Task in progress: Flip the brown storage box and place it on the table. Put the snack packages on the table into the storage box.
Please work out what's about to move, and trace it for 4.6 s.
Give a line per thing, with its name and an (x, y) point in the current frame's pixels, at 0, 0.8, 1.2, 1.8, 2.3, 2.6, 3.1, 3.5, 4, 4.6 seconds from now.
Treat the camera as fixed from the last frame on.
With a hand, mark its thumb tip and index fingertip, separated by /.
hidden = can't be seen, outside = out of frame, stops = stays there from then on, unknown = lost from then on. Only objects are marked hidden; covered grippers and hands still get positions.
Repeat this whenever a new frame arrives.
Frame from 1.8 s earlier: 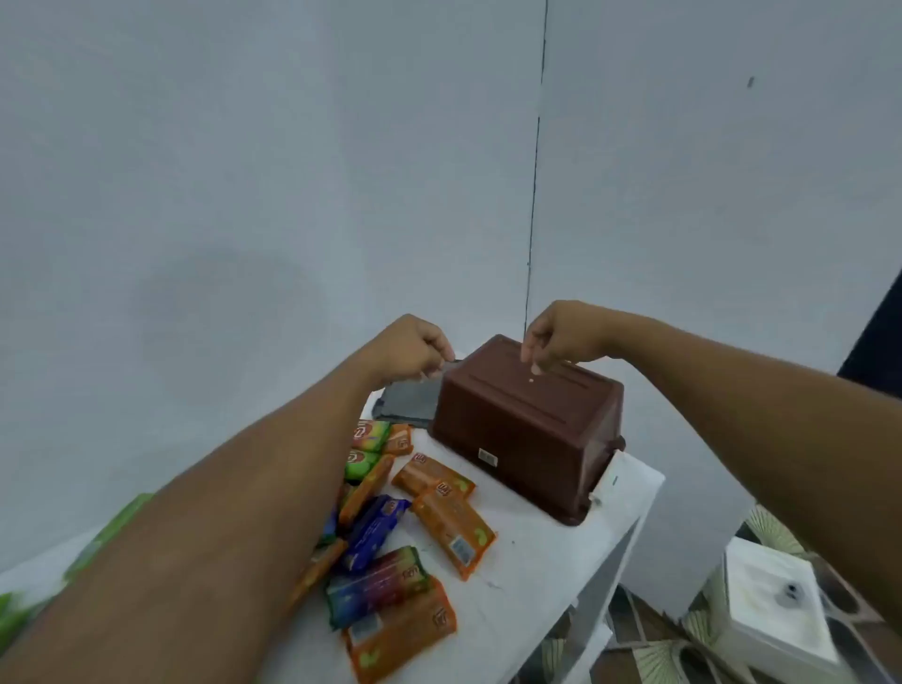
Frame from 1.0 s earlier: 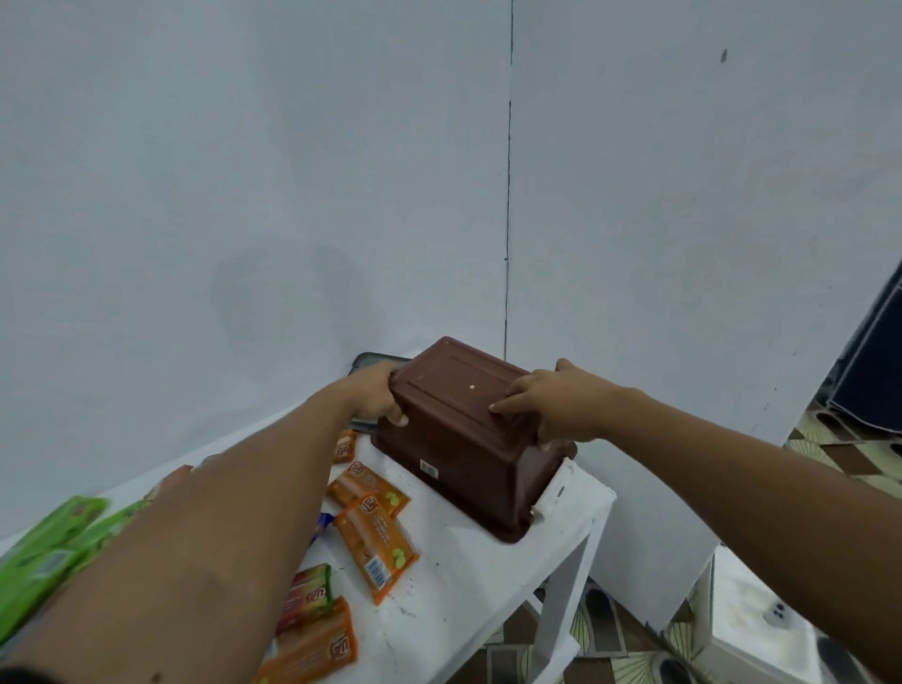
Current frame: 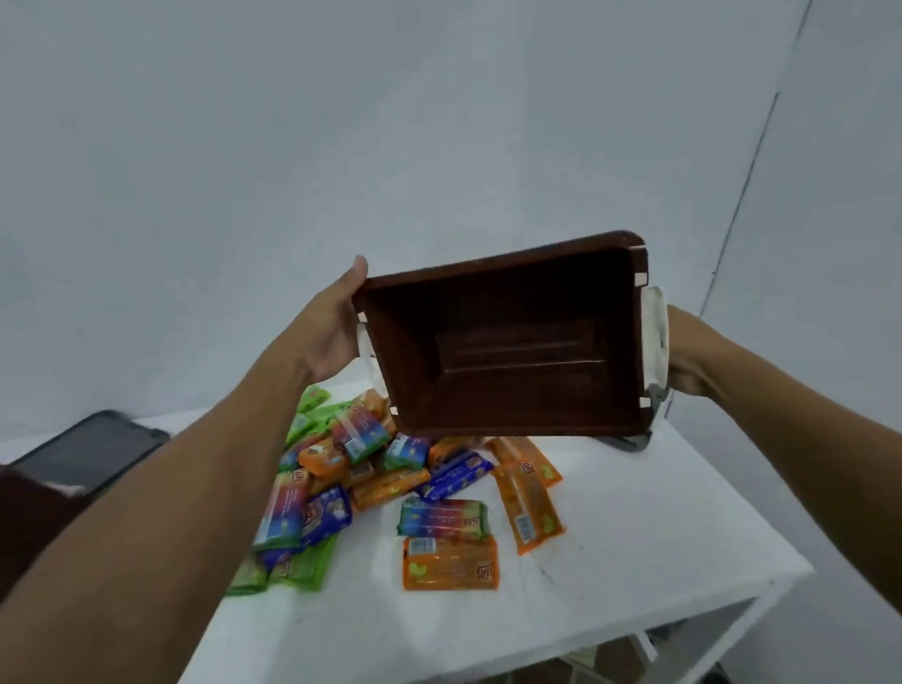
brown storage box: (510, 343) (280, 557) (274, 647) (293, 586) (299, 557) (297, 561) stops
left hand: (369, 260)/(401, 289) (136, 490)/(154, 505) (125, 563)/(147, 575) (154, 514)/(179, 526) (162, 497)/(185, 504) (160, 496)/(184, 516) (159, 464)/(148, 490) (235, 381)/(234, 388) (281, 405)/(277, 406) (281, 432)/(261, 407)
right hand: (615, 333)/(613, 341) (416, 451)/(406, 478) (404, 508)/(413, 534) (417, 469)/(419, 527) (412, 448)/(412, 506) (410, 452)/(413, 506) (406, 433)/(414, 444) (338, 371)/(340, 375) (320, 419)/(342, 398) (330, 437)/(346, 402)

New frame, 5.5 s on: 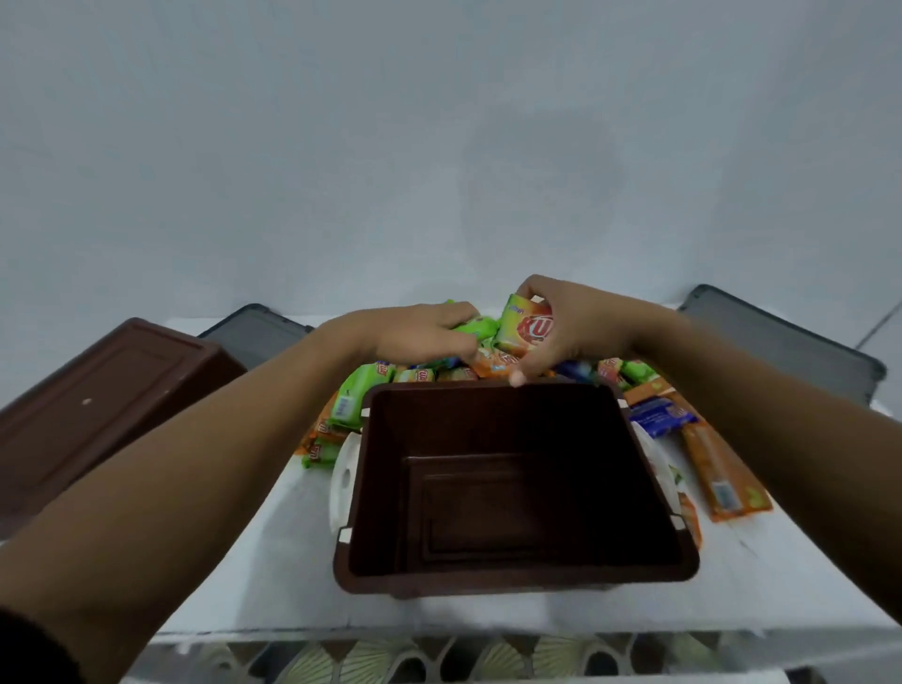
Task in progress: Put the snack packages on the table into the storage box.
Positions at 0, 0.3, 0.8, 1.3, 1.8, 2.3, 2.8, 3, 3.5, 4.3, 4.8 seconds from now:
green snack package: (458, 338) (442, 412) (455, 470) (451, 485) (452, 476) stops
rainbow snack package: (538, 333) (551, 402) (533, 462) (532, 475) stops
green snack package: (442, 320) (442, 320) (442, 320) (442, 320) (442, 320) (442, 320) (442, 320) (442, 320) (447, 318) (423, 287) (429, 313)
green snack package: (480, 337) (480, 337) (480, 337) (480, 337) (480, 337) (480, 337) (480, 337) (480, 337) (472, 339) (487, 291) (512, 331)
left hand: (480, 356)/(479, 343) (469, 453)/(476, 391) (469, 508)/(477, 431) (459, 505)/(465, 446) (457, 486)/(440, 472) (453, 361)/(472, 367) (440, 287)/(443, 291) (436, 299)/(440, 301) (445, 338)/(435, 308) (403, 302)/(423, 292) (447, 308)/(443, 314)
right hand: (512, 380)/(515, 319) (534, 443)/(514, 369) (535, 499)/(503, 426) (543, 500)/(521, 442) (543, 496)/(537, 451) (501, 374)/(498, 371) (490, 294)/(486, 295) (489, 315)/(482, 313) (487, 346)/(478, 324) (496, 286)/(481, 295) (506, 329)/(495, 337)

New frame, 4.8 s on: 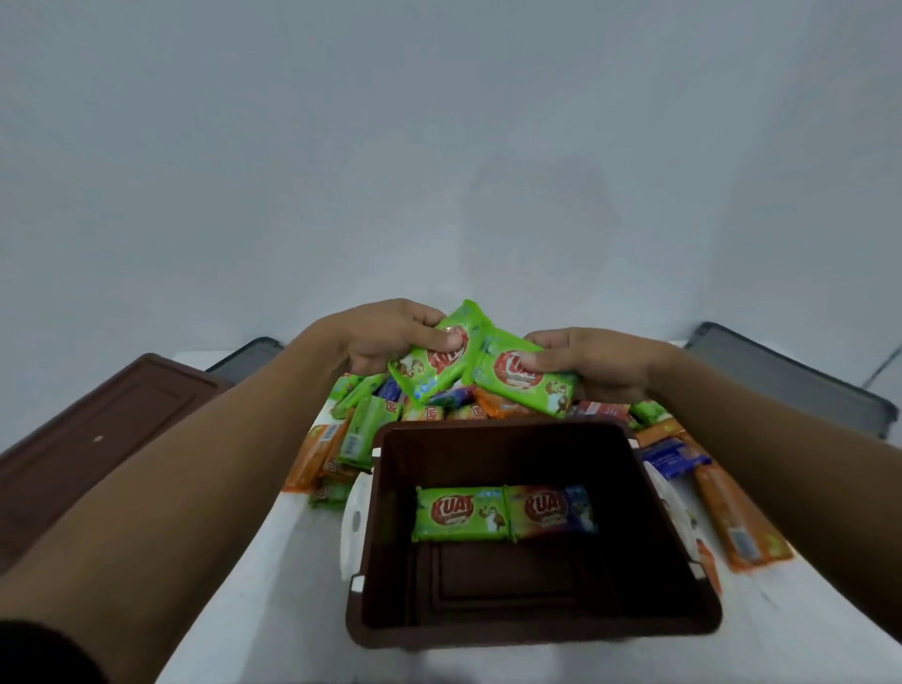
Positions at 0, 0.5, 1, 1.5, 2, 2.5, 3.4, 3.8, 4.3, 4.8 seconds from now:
green snack package: (441, 353) (450, 486) (456, 569) (458, 591) (462, 600) stops
green snack package: (524, 372) (579, 486) (570, 563) (568, 585) (571, 593) stops
orange snack package: (507, 398) (507, 398) (507, 398) (507, 398) (507, 398) (507, 398) (507, 398) (517, 401) (496, 371) (471, 430)
orange snack package: (536, 366) (536, 366) (536, 366) (536, 366) (536, 366) (536, 366) (536, 366) (537, 376) (567, 346) (578, 427)
left hand: (459, 348)/(454, 353) (460, 481)/(464, 470) (464, 553)/(476, 544) (466, 565)/(478, 560) (466, 552)/(484, 561) (521, 405)/(514, 403) (516, 401)/(519, 395) (528, 418)/(517, 393) (497, 391)/(497, 363) (469, 457)/(474, 423)
right hand: (519, 370)/(506, 377) (575, 474)/(568, 476) (566, 553)/(562, 553) (556, 565)/(540, 565) (555, 560)/(540, 570) (550, 415)/(545, 411) (522, 353)/(537, 356) (520, 369)/(536, 350) (573, 344)/(566, 346) (577, 414)/(559, 404)

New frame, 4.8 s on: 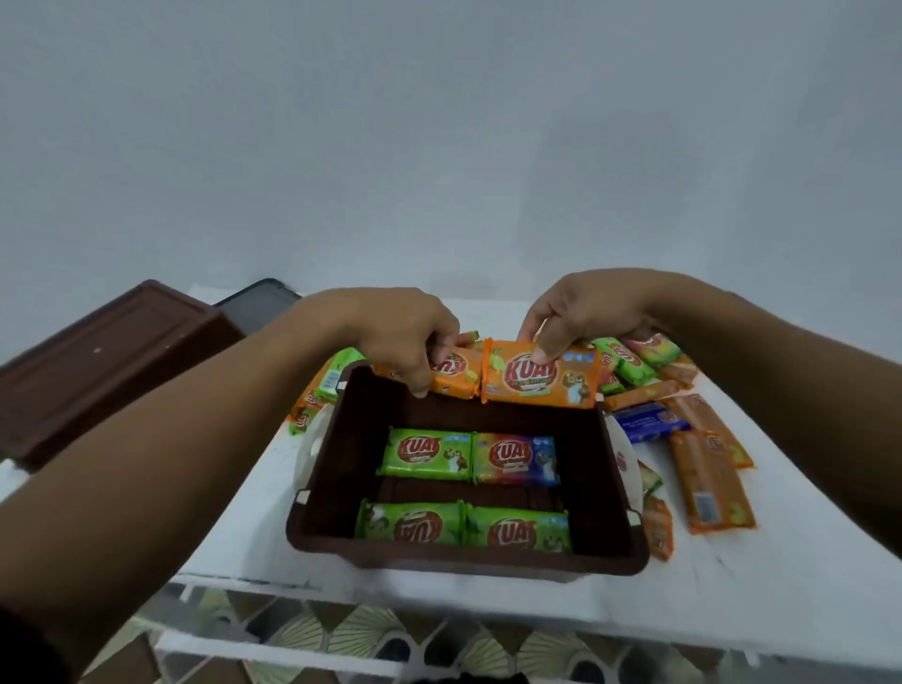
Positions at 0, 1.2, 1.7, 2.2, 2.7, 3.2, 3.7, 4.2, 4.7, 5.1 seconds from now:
orange snack package: (434, 369) (422, 451) (427, 443) stops
orange snack package: (543, 375) (503, 455) (510, 451) stops
rainbow snack package: (404, 359) (404, 359) (404, 359) (404, 359) (398, 361) (399, 353) (384, 305) (406, 387) (412, 487) (408, 507)
rainbow snack package: (442, 343) (442, 343) (442, 343) (442, 343) (440, 344) (439, 345) (469, 280) (515, 380) (522, 500) (515, 517)
left hand: (425, 393)/(435, 362) (424, 473)/(405, 448) (440, 420)/(447, 424) (413, 338)/(417, 338) (410, 367)/(391, 361) (411, 364)/(394, 362) (378, 299)/(392, 293) (423, 376)/(434, 378) (433, 474)/(441, 469) (428, 495)/(437, 488)
right hand: (538, 360)/(524, 351) (498, 482)/(503, 466) (502, 426)/(499, 439) (483, 331)/(474, 332) (466, 350)/(442, 331) (457, 344)/(446, 338) (478, 268)/(473, 268) (497, 376)/(492, 384) (518, 486)/(504, 484) (508, 500)/(489, 488)

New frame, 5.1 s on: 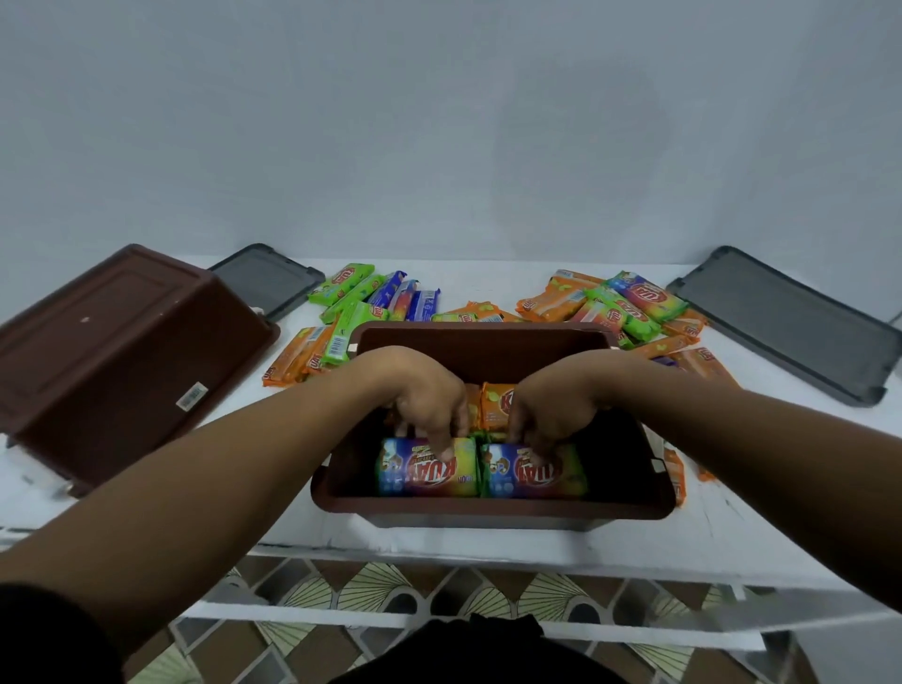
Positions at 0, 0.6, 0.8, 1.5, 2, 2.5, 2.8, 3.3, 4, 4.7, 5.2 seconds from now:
rainbow snack package: (456, 321) (456, 321) (456, 321) (456, 321) (456, 321) (463, 322) (475, 294) (459, 264) (449, 355) (442, 409) (443, 408)
orange snack package: (551, 305) (551, 305) (551, 305) (551, 305) (545, 309) (542, 308) (533, 287) (542, 266) (535, 358) (525, 413) (519, 408)
left hand: (447, 454)/(454, 448) (414, 472)/(476, 457) (427, 467)/(483, 449) (538, 237)/(519, 246) (472, 331)/(432, 329) (486, 335)/(453, 330) (490, 300)/(478, 286) (472, 251)/(466, 251) (475, 386)/(505, 338) (459, 433)/(480, 362) (459, 434)/(448, 396)
right hand: (529, 454)/(506, 445) (540, 459)/(513, 463) (540, 450)/(512, 453) (552, 250)/(556, 249) (564, 308)/(538, 298) (558, 320)/(539, 301) (538, 295)/(521, 279) (524, 244)/(511, 251) (519, 399)/(502, 335) (509, 443)/(490, 371) (502, 440)/(499, 385)

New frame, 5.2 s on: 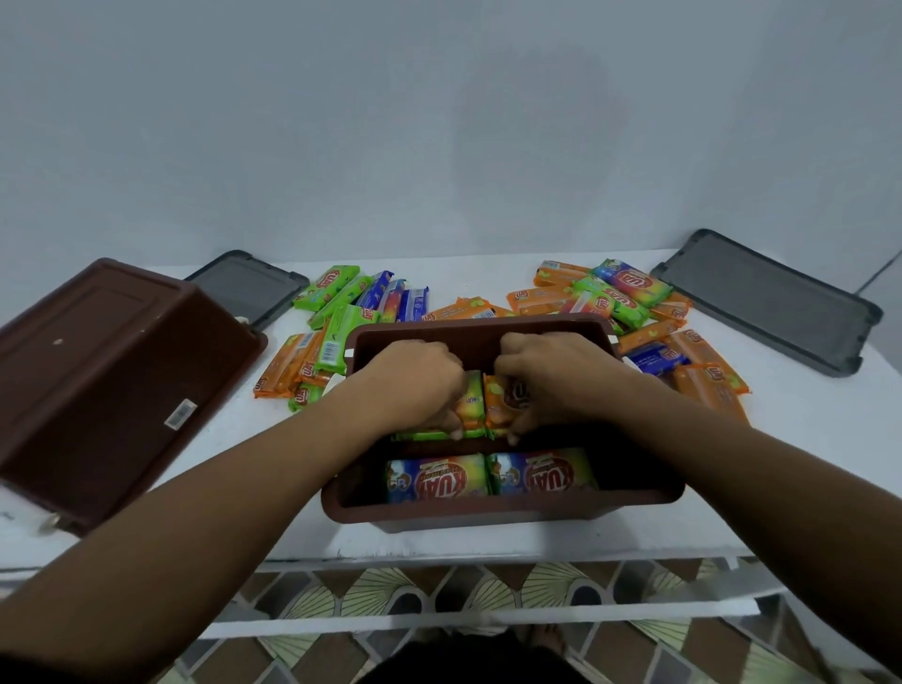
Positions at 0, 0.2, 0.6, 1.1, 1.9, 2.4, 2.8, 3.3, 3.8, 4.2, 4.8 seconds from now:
orange snack package: (458, 310) (458, 310) (458, 310) (458, 310) (458, 310) (458, 324) (462, 299) (464, 255) (431, 378) (432, 463) (437, 478)
rainbow snack package: (586, 306) (586, 306) (586, 306) (586, 306) (586, 306) (581, 317) (570, 287) (572, 252) (567, 364) (550, 449) (544, 470)
left hand: (463, 433)/(447, 395) (448, 427)/(446, 402) (460, 436)/(435, 407) (503, 327)/(501, 324) (507, 296)/(502, 291) (487, 330)/(474, 304) (486, 298)/(474, 286) (503, 213)/(502, 219) (449, 401)/(492, 344) (444, 492)/(473, 450) (445, 490)/(478, 463)
right hand: (506, 435)/(499, 381) (511, 431)/(525, 402) (505, 437)/(527, 404) (517, 329)/(518, 327) (577, 297)/(558, 297) (607, 337)/(554, 311) (579, 296)/(570, 293) (570, 253)/(551, 252) (553, 405)/(526, 365) (542, 477)/(503, 439) (530, 479)/(501, 468)

